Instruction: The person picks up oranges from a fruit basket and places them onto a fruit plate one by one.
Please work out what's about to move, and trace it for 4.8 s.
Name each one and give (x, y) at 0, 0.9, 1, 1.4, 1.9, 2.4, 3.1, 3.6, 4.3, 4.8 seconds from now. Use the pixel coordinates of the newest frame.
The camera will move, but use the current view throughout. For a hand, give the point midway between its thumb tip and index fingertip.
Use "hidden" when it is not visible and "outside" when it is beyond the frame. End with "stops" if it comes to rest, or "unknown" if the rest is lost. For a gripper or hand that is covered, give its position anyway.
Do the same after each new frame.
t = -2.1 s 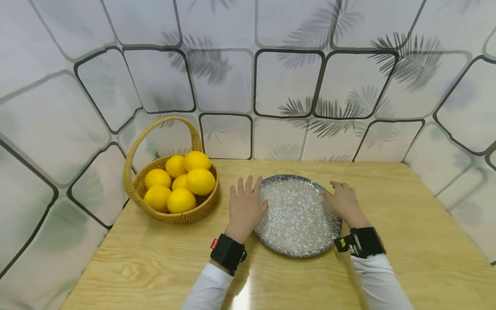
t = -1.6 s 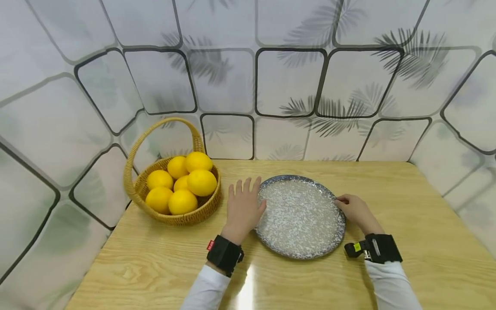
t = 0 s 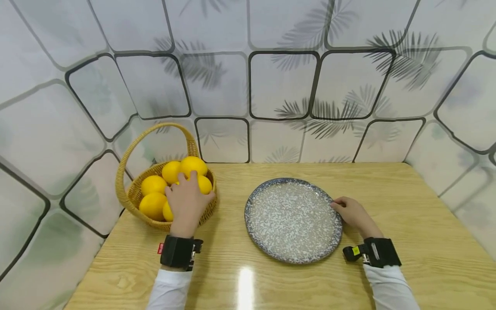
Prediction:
yellow-orange citrus fruit: (200, 185) (205, 184) (215, 182) (257, 185) (282, 187) (284, 186) (282, 185) (279, 184) stops
left hand: (205, 184) (211, 183) (220, 181) (260, 184) (283, 187) (283, 186) (282, 186) (275, 181) (252, 174) (223, 166)

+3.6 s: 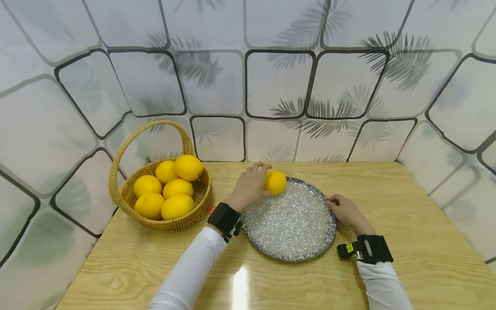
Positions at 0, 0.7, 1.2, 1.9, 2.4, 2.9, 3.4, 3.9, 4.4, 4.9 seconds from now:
yellow-orange citrus fruit: (188, 167) (188, 167) (188, 167) (191, 166) (192, 166) (195, 170) (197, 172) stops
left hand: (271, 179) (247, 173) (219, 165) (194, 163) (194, 165) (194, 168) (196, 169) (199, 170) stops

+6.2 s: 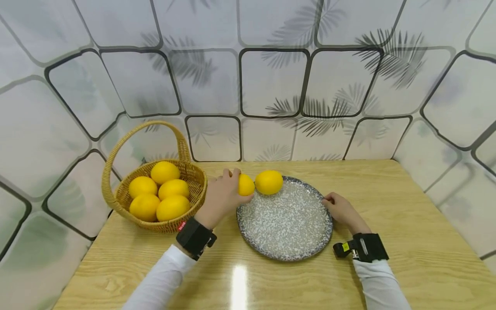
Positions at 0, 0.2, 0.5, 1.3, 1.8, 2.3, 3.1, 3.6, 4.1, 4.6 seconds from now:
yellow-orange citrus fruit: (243, 186) (248, 189) (252, 194) (253, 195) (253, 195) stops
left hand: (245, 185) (250, 188) (254, 194) (256, 193) (257, 192) (254, 189) (220, 192) (180, 197) stops

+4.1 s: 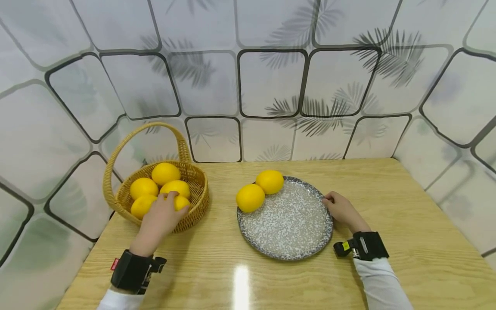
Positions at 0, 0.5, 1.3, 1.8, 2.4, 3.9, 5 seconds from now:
yellow-orange citrus fruit: (176, 206) (176, 205) (174, 203) (175, 201) (185, 198) (256, 224) (257, 223)
left hand: (183, 200) (183, 200) (182, 198) (184, 195) (194, 194) (266, 223) (264, 222)

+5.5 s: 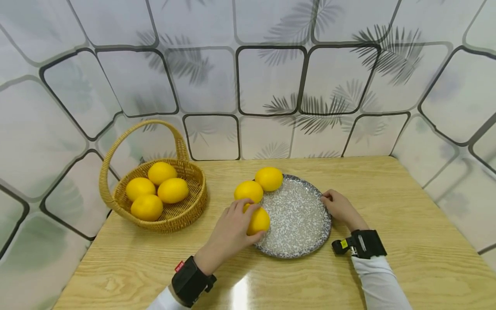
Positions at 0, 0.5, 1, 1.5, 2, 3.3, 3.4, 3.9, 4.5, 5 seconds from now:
yellow-orange citrus fruit: (173, 190) (173, 190) (173, 190) (178, 188) (179, 188) (193, 179) (198, 178) (236, 182) (277, 191) (280, 200)

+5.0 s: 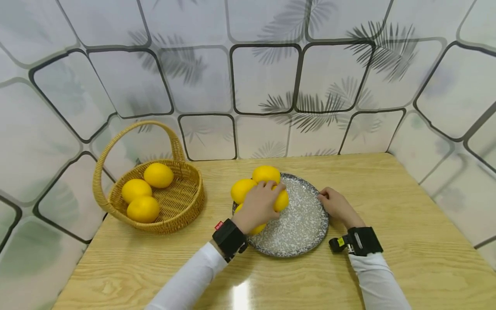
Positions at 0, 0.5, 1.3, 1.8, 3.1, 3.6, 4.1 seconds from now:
left hand: (282, 200) (283, 200) (283, 201) (284, 199) (278, 196) (244, 190) (188, 181)

